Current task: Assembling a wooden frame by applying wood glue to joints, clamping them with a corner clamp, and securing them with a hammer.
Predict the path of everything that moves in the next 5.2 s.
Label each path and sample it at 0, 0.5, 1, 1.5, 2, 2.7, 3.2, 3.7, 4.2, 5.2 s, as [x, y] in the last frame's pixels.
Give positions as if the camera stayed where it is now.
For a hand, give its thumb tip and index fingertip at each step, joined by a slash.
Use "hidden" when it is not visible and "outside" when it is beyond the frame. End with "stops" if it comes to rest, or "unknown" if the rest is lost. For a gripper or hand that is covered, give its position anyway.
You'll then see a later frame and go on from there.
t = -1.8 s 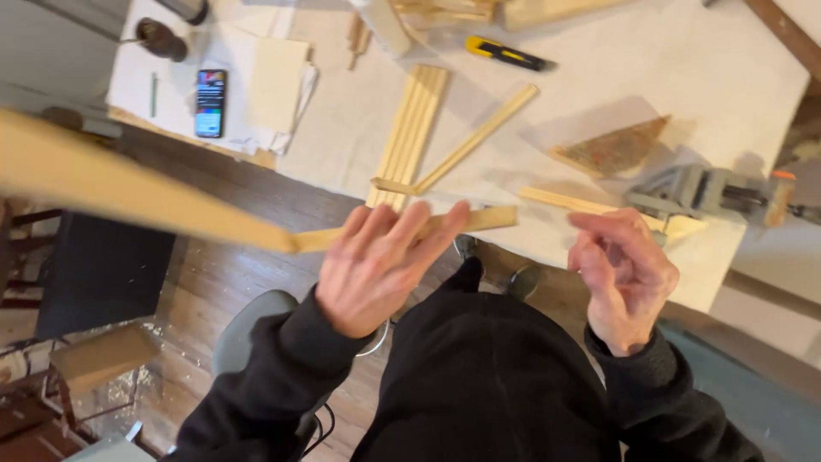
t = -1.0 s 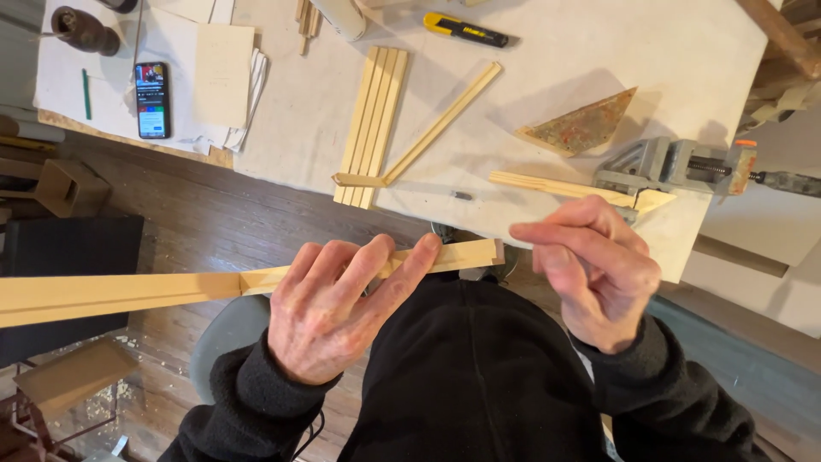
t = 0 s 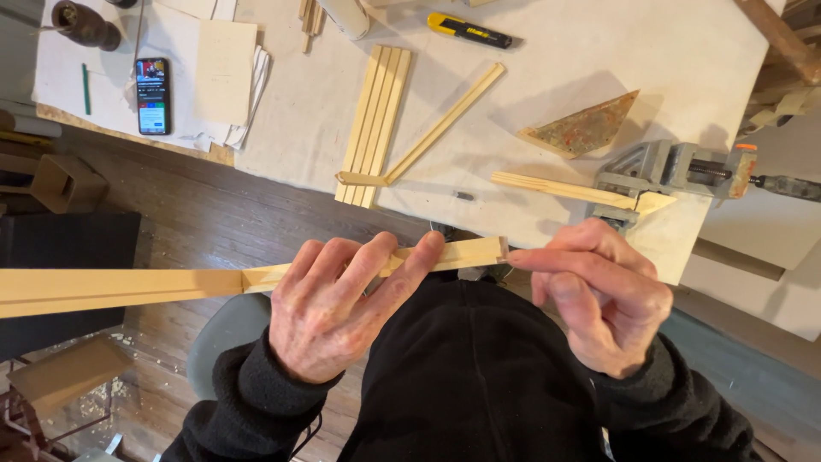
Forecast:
L-shaped wooden frame half: [244, 281] [249, 278] [248, 281] [264, 263] [523, 185] [710, 77] [700, 82] [667, 87] stops
L-shaped wooden frame half: [387, 181] [387, 181] [387, 181] [387, 181] [387, 181] [387, 181] [371, 174] [270, 205] [237, 241] [212, 264]
left hand: [390, 274]/[433, 237] [389, 279]/[433, 237] [390, 277]/[433, 240] [404, 272]/[458, 238] [568, 296]/[632, 303] [462, 147]/[447, 103] [449, 137]/[454, 116] [412, 205]/[433, 172] [402, 254]/[430, 219] [388, 269]/[417, 236]
right hand: [553, 269]/[527, 252] [563, 269]/[535, 252] [558, 248]/[529, 230] [593, 202]/[567, 164] [544, 210]/[549, 122] [699, 99]/[778, 42] [694, 108]/[766, 55] [653, 111]/[676, 81] [546, 237]/[528, 214] [533, 244]/[516, 223]

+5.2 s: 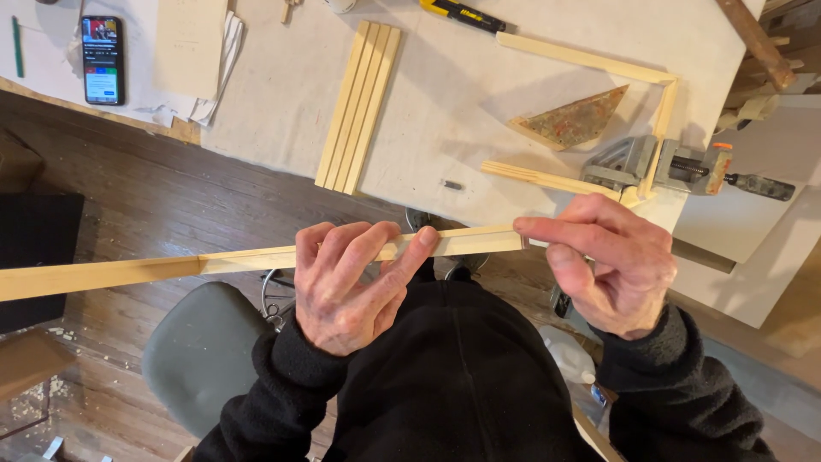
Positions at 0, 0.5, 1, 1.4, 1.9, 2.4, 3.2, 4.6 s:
L-shaped wooden frame half: [201, 264] [199, 269] [195, 273] [195, 273] [172, 281] [348, 243] [367, 233] [315, 251]
left hand: [393, 265]/[430, 230] [391, 269]/[429, 232] [393, 269]/[428, 233] [389, 267]/[425, 232] [369, 263]/[404, 216] outside [487, 236]/[519, 173] [447, 261]/[487, 209]
right hand: [554, 240]/[537, 217] [561, 239]/[541, 217] [572, 251]/[549, 228] [573, 264]/[546, 254] [620, 219]/[588, 199] [491, 201]/[481, 126] [451, 206]/[491, 135] [577, 259]/[558, 243]

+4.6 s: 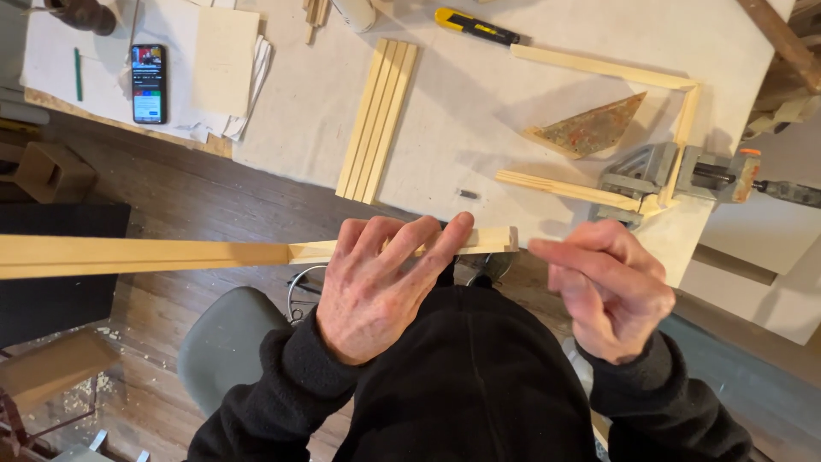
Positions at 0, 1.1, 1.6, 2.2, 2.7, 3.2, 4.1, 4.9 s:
L-shaped wooden frame half: [290, 254] [288, 258] [287, 255] [288, 258] [332, 177] [441, 173] [454, 181] [470, 161]
left hand: [432, 266]/[464, 215] [433, 265]/[466, 215] [431, 265]/[464, 214] [437, 265]/[466, 217] [309, 202]/[365, 118] [442, 33]/[471, 26] [467, 134]/[461, 108] [435, 196]/[483, 166]
right hand: [561, 264]/[541, 248] [550, 266]/[529, 245] [554, 265]/[540, 240] [558, 247]/[540, 222] [538, 209]/[600, 133] [577, 203]/[586, 148] [551, 325]/[554, 311] [504, 322]/[492, 274]

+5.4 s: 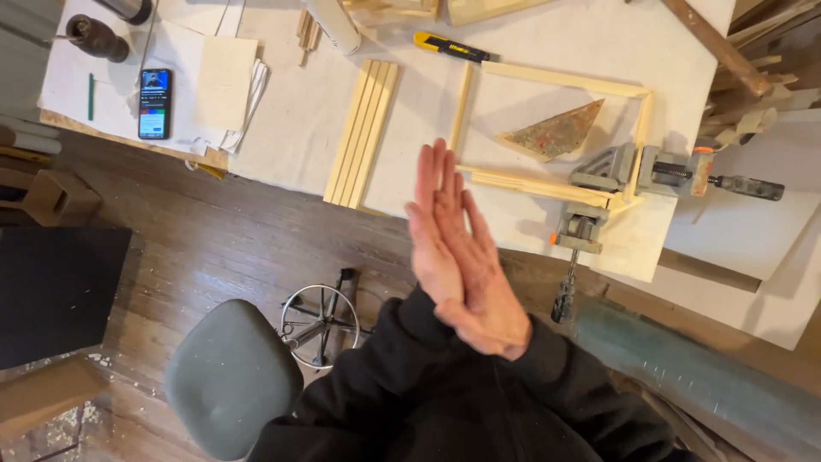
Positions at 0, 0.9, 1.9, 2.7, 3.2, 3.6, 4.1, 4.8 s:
L-shaped wooden frame half: [647, 95] [647, 95] [647, 95] [682, 98] [678, 110] stops
L-shaped wooden frame half: [455, 167] [455, 167] [455, 167] [455, 167] [455, 167] [462, 184] [458, 186] [461, 179]
rusty triangular metal plate: [558, 133] [558, 133] [610, 111] [707, 137] [698, 148] [683, 146] [651, 154] [661, 150]
short wooden spacer strip: [539, 187] [539, 187] [539, 187] [539, 187] [539, 187] [585, 206] [579, 202] [602, 196]
left hand: [395, 206]/[428, 141] [375, 162]/[379, 137] [565, 136]/[571, 119] [626, 167]/[645, 144] [623, 175]/[640, 152] [531, 212]/[557, 186] [527, 212]/[553, 191] [571, 221]/[611, 208]
right hand: [437, 313]/[437, 211] [411, 284]/[414, 275] [676, 162]/[684, 155] [671, 144]/[687, 121] [687, 141]/[698, 120] [646, 189]/[640, 155] [631, 197]/[625, 158] [631, 194]/[629, 157]

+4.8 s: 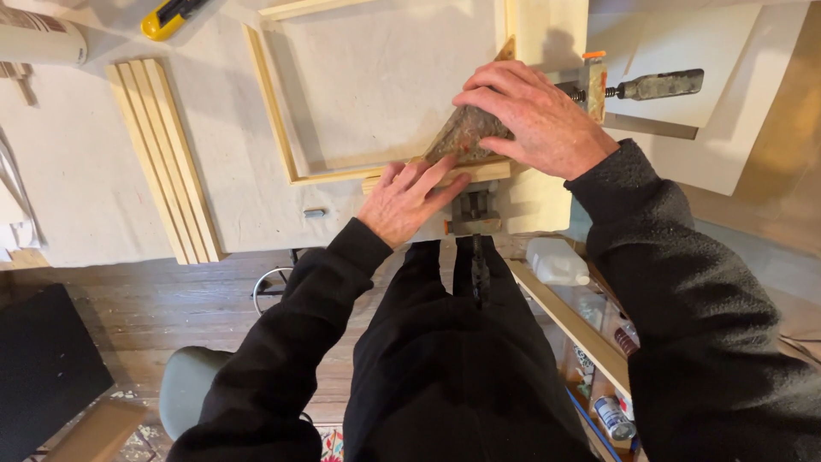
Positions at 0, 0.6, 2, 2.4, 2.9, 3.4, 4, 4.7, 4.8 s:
L-shaped wooden frame half: [511, 13] [511, 13] [511, 13] [511, 13] [511, 13] outside outside stops
rusty triangular metal plate: [472, 126] [483, 114] [486, 123] [489, 121] [498, 108] [494, 86] [490, 84] [481, 88] [478, 88]
gray corner clamp with screw handles: [477, 205] [477, 205] [538, 104] [543, 101] [540, 101] [540, 101] [540, 101] [525, 104] [515, 107]
short wooden spacer strip: [443, 175] [461, 170] [462, 172] [465, 170] [406, 179] [413, 174] [408, 170] [400, 172] [398, 173]
left hand: [428, 200]/[464, 175] [450, 197]/[463, 175] [455, 197]/[465, 179] [459, 196]/[468, 178] [489, 194]/[496, 166] [502, 182]/[516, 134] [498, 177]/[512, 130] stops
right hand: [482, 149]/[464, 102] [483, 280]/[506, 257] [480, 288]/[470, 283] [495, 283]/[467, 281] [556, 200]/[547, 181] outside [624, 97]/[640, 46] [652, 92]/[642, 70] [647, 93]/[636, 87]

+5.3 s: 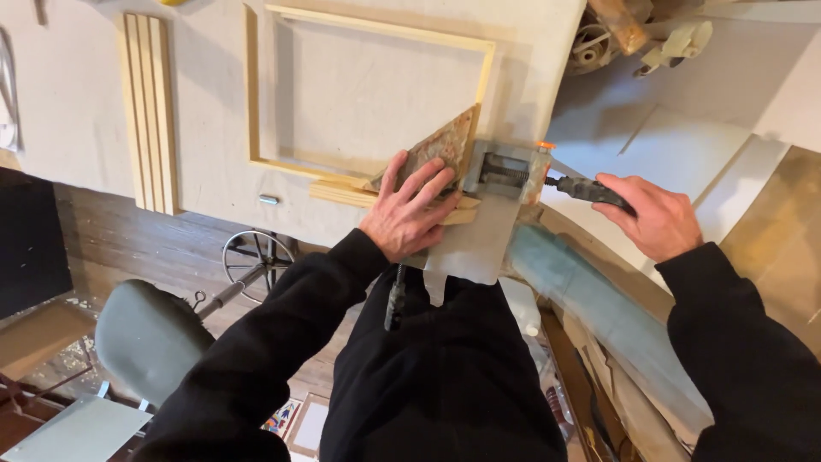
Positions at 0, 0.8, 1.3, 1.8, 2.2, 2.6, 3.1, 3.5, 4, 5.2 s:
L-shaped wooden frame half: [254, 159] [254, 159] [254, 159] [254, 159] [254, 159] [245, 123] [253, 127] [257, 126] [258, 119] [255, 114]
rusty triangular metal plate: [445, 145] [431, 146] [437, 136] [448, 127] [443, 127] [431, 161] stops
gray corner clamp with screw handles: [490, 168] [479, 168] [471, 163] [486, 152] [474, 157] [491, 160] [496, 162] [494, 169] [494, 178] [489, 179]
short wooden spacer strip: [357, 196] [349, 198] [439, 213] [437, 208] [437, 206] [391, 206] [381, 208] [379, 214] stops
left hand: [436, 231]/[456, 195] [426, 229]/[444, 198] [409, 211]/[437, 186] [423, 218]/[444, 188] [422, 214]/[446, 185] [337, 182]/[354, 175] [344, 188]/[358, 181] [343, 187]/[358, 178] [341, 188]/[357, 179] [332, 182]/[350, 175]
right hand: [597, 205]/[606, 180] [554, 187]/[573, 182] [484, 268]/[494, 262] [388, 297]/[409, 296] [374, 243]/[447, 237] [386, 228]/[456, 220] [392, 234]/[442, 219] [392, 238]/[440, 223] [389, 242]/[439, 230] [447, 224]/[460, 227]

